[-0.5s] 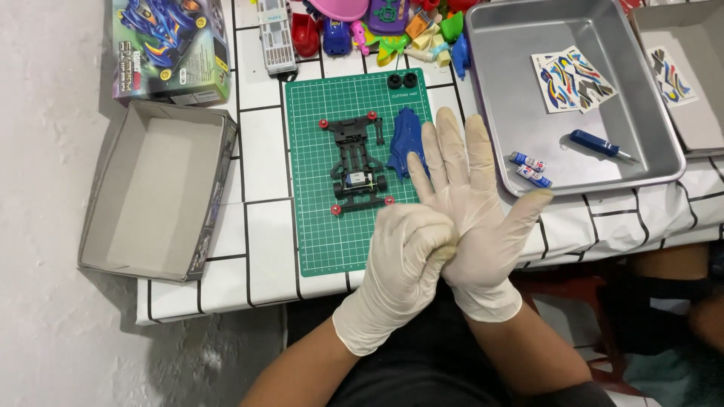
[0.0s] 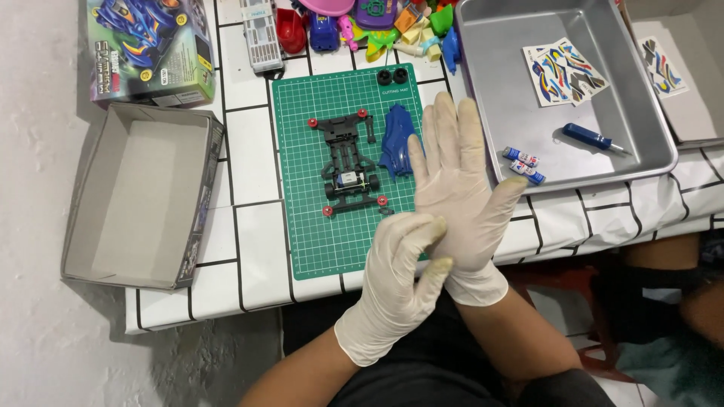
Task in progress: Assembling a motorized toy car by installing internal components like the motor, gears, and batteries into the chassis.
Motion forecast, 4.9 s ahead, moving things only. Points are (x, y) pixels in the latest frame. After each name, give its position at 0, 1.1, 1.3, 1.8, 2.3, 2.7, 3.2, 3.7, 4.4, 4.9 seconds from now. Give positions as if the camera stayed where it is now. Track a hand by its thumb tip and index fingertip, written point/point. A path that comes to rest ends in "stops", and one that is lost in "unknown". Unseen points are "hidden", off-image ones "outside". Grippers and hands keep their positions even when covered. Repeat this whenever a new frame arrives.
small black plastic battery clip: (370, 128) (370, 128) (370, 128) (370, 128) (362, 121) (355, 114) (330, 119) (341, 142) (337, 150) (339, 151)
left hand: (451, 258)/(442, 227) (444, 234)/(440, 229) (449, 235)/(445, 237) (436, 221)/(431, 212) (322, 117)/(294, 54) (349, 128)/(334, 97) (322, 116)/(316, 114) (319, 121)/(326, 98) (333, 132)/(339, 120) (336, 130)/(342, 127)
right hand: (521, 176)/(469, 102) (502, 135)/(449, 82) (508, 141)/(458, 83) (431, 116)/(406, 87) (368, 140)/(378, 138) (373, 114)/(369, 115) (346, 125)/(339, 106) (350, 144)/(346, 132) (348, 154)/(342, 144) (347, 154)/(343, 145)

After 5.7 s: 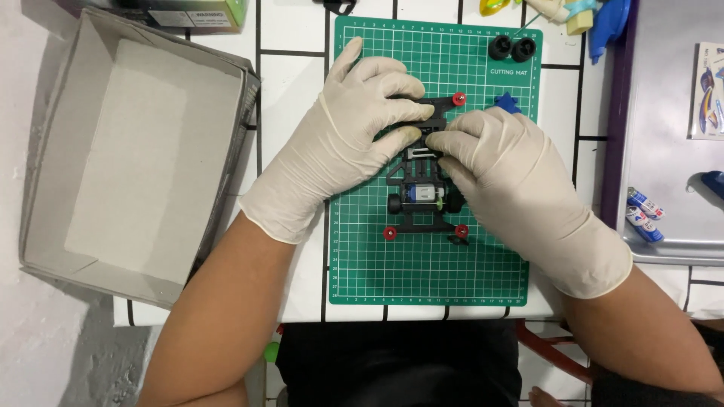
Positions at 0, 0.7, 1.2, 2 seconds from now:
left hand: (422, 132)/(431, 116) (423, 157)/(429, 117) (422, 157)/(427, 115) (418, 149)/(434, 114)
right hand: (446, 155)/(435, 141) (455, 153)/(438, 143) (458, 154)/(440, 145) (461, 147)/(439, 143)

